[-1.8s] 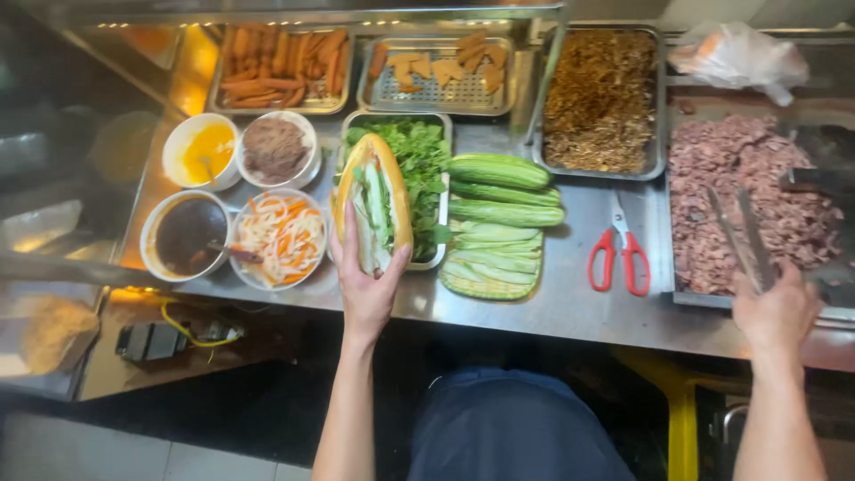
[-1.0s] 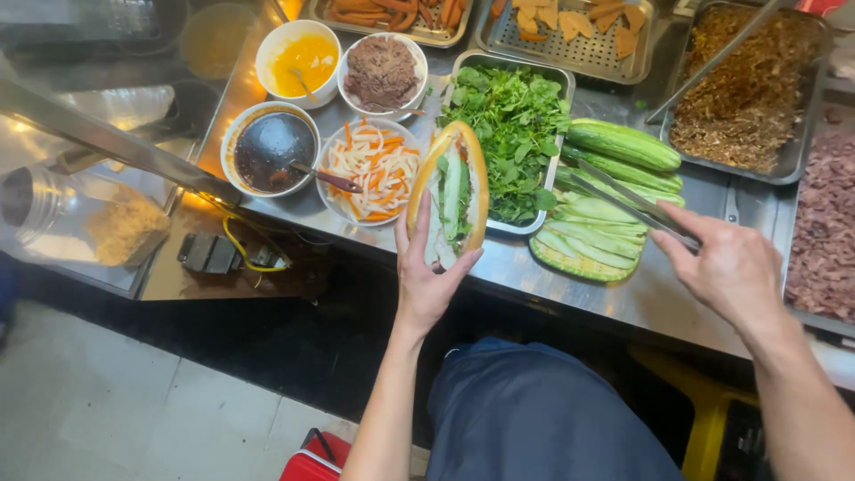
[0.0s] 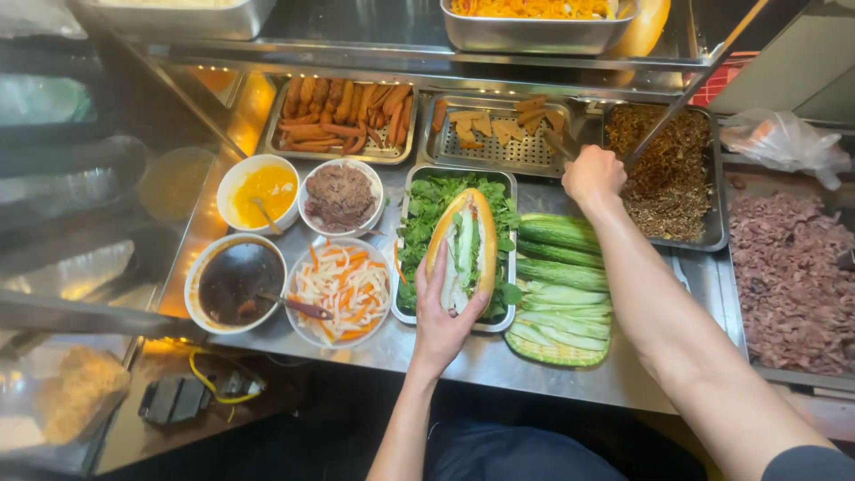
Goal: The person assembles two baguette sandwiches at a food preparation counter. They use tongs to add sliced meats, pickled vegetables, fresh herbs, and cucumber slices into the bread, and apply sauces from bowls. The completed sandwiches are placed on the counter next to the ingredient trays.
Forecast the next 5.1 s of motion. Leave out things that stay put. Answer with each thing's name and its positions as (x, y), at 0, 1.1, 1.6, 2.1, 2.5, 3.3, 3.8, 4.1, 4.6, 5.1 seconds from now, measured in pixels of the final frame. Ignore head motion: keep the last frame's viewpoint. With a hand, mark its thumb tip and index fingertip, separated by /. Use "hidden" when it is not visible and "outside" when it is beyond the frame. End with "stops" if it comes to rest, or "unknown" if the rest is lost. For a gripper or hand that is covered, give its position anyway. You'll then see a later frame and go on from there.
baguette sandwich with cucumber and fillings: (462, 251) (427, 185) (416, 179) (422, 172) (420, 178) (409, 179) (418, 173) (413, 173) (313, 193) (271, 199)
metal tongs: (562, 144) (488, 121) (499, 115) (497, 172) (499, 175) (459, 119) (504, 171) (494, 194) (394, 134) (348, 123)
pink ham slice: hidden hidden hidden hidden hidden hidden (441, 155) (423, 199) (326, 217) (284, 223)
left hand: (489, 296)/(443, 238) (457, 223)/(405, 170) (442, 215)/(398, 166) (451, 214)/(397, 162) (452, 221)/(394, 167) (444, 218)/(385, 165) (449, 216)/(395, 162) (450, 214)/(390, 161) (363, 235)/(279, 185) (320, 234)/(240, 193)
right hand: (569, 172)/(578, 162) (506, 146)/(508, 127) (501, 136)/(507, 124) (524, 186)/(511, 170) (525, 188)/(512, 173) (461, 130)/(470, 123) (527, 188)/(521, 173) (515, 218)/(513, 193) (406, 158)/(407, 138) (363, 144)/(361, 126)

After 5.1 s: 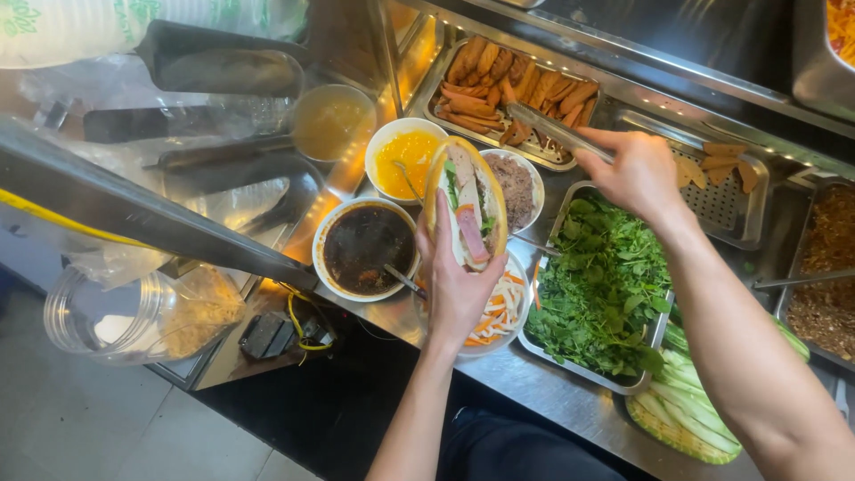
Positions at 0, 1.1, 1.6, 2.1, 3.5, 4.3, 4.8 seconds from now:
baguette sandwich with cucumber and fillings: (466, 203) outside outside outside outside outside outside
metal tongs: (558, 134) outside outside outside outside outside outside
pink ham slice: (472, 234) outside outside outside outside outside hidden
left hand: (505, 258)/(436, 186) outside outside outside outside outside outside
right hand: (569, 163)/(570, 140) outside outside outside outside outside outside

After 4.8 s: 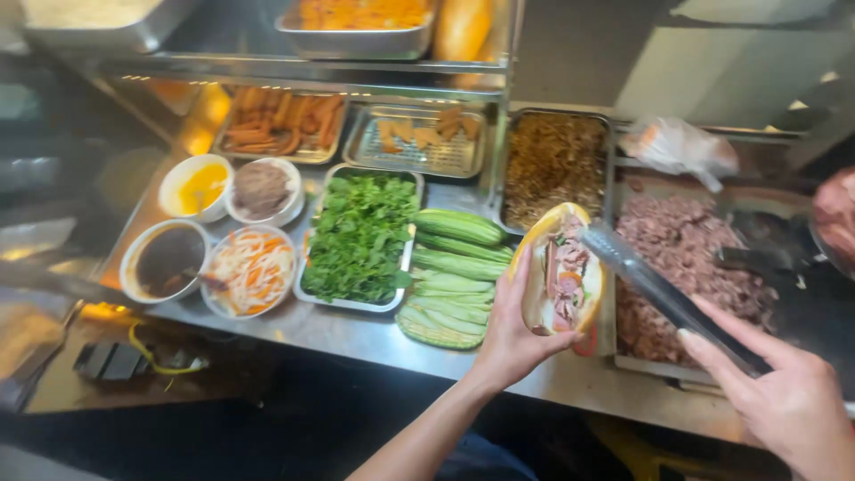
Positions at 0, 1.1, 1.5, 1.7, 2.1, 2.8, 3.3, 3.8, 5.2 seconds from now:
baguette sandwich with cucumber and fillings: (560, 270) (319, 168) (332, 165) (340, 167) (342, 168) (344, 181) (337, 186) (313, 191) (133, 301)
metal tongs: (668, 297) outside (424, 0) (420, 18) (418, 20) (405, 200) (416, 231) (386, 239) (249, 258)
left hand: (580, 341)/(525, 246) (331, 227)/(300, 149) (347, 220)/(309, 145) (355, 222)/(316, 147) (359, 221)/(318, 149) (370, 238)/(317, 170) (360, 232)/(318, 174) (347, 244)/(282, 182) (185, 318)/(90, 319)
right hand: (693, 345)/(703, 302) (423, 2)/outside (432, 22)/outside (425, 35)/(444, 10) (427, 42)/(445, 14) (415, 230)/(429, 202) (427, 268)/(442, 231) (394, 274)/(407, 235) (267, 258)/(261, 242)

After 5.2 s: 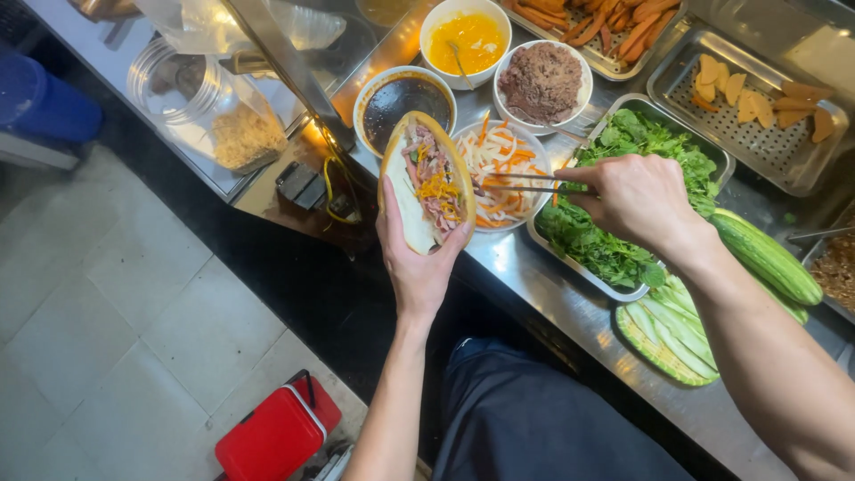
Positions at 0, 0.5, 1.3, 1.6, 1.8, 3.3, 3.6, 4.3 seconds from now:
baguette sandwich with cucumber and fillings: (426, 182) (421, 163) (480, 151) (485, 146) (492, 149) hidden hidden (402, 183)
metal tongs: (537, 183) (624, 144) (586, 160) (608, 192) (607, 201) (740, 209) (664, 228) (625, 221)
left hand: (466, 226)/(381, 181) (462, 211)/(376, 160) (524, 216)/(435, 144) (529, 210)/(444, 138) (537, 211)/(445, 140) unknown
right hand: (566, 197)/(558, 170) (662, 179)/(657, 138) (608, 200)/(611, 157) (638, 233)/(633, 188) (637, 245)/(635, 205) (743, 275)/(771, 234) (666, 272)/(677, 254) (612, 267)/(638, 249)

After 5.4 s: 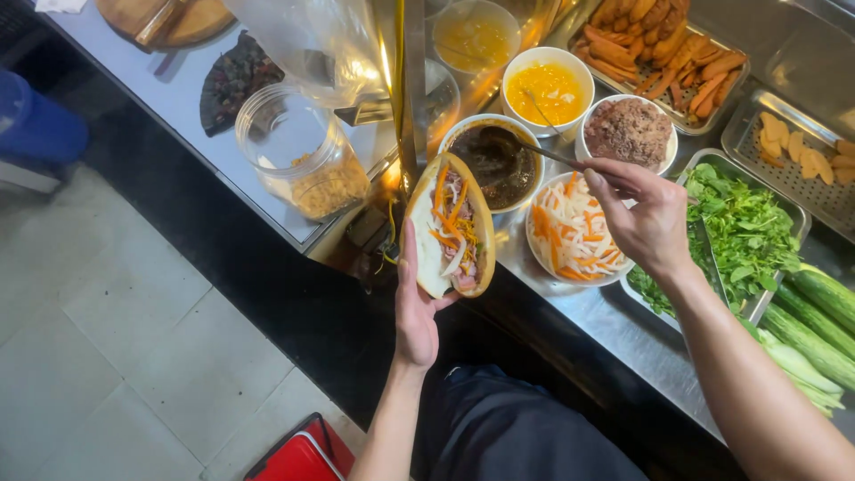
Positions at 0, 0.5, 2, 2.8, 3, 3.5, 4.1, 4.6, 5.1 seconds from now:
baguette sandwich with cucumber and fillings: (450, 226) (504, 200) outside outside outside outside outside outside outside
sauce spoon with brown handle: (541, 151) (564, 204) (535, 214) stops
left hand: (406, 260)/(407, 215) (456, 242)/(454, 196) outside (748, 324)/(749, 323) (727, 322)/(734, 333) outside outside outside outside
right hand: (585, 177)/(585, 158) (579, 221)/(572, 210) outside outside outside (848, 438)/outside outside outside outside

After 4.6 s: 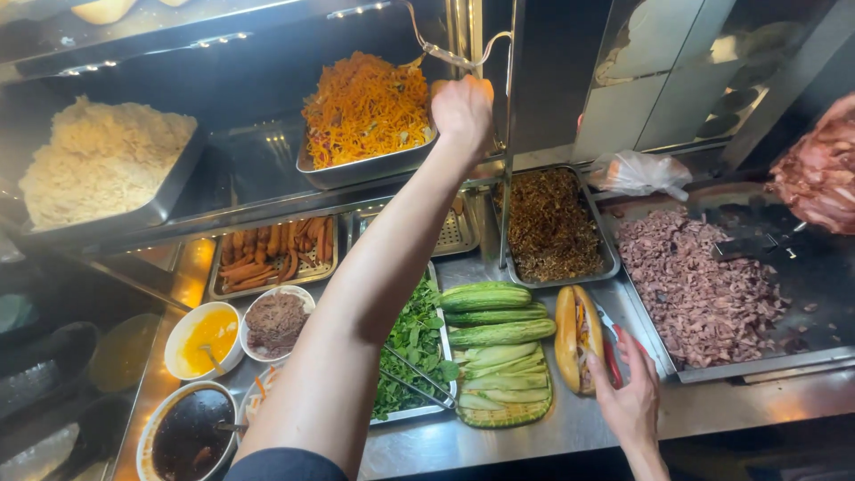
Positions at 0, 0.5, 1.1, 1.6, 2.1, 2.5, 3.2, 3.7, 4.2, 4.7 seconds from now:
split baguette with butter: (438, 96) (456, 171) (390, 343) (358, 364) (213, 456) (148, 480) (158, 451) (155, 456) (156, 447) (150, 409)
metal pâté spoon: hidden hidden hidden (308, 342) (308, 342) (286, 352) (288, 347) (273, 342) (262, 342) (236, 421)
left hand: (468, 116)/(476, 112) (445, 200)/(431, 173) (338, 361)/(341, 328) (339, 410)/(323, 354) outside/(190, 462) outside outside/(134, 458) outside/(130, 465) (199, 476)/(125, 451) (211, 445)/(112, 409)
right hand: (593, 361)/(624, 330) (547, 326)/(560, 285) (439, 347)/(450, 275) (391, 381)/(394, 309) (281, 402)/(277, 358) (278, 358)/(276, 352) (296, 353)/(292, 352) (282, 337)/(276, 342) (279, 333)/(271, 335) (277, 438)/(253, 439)

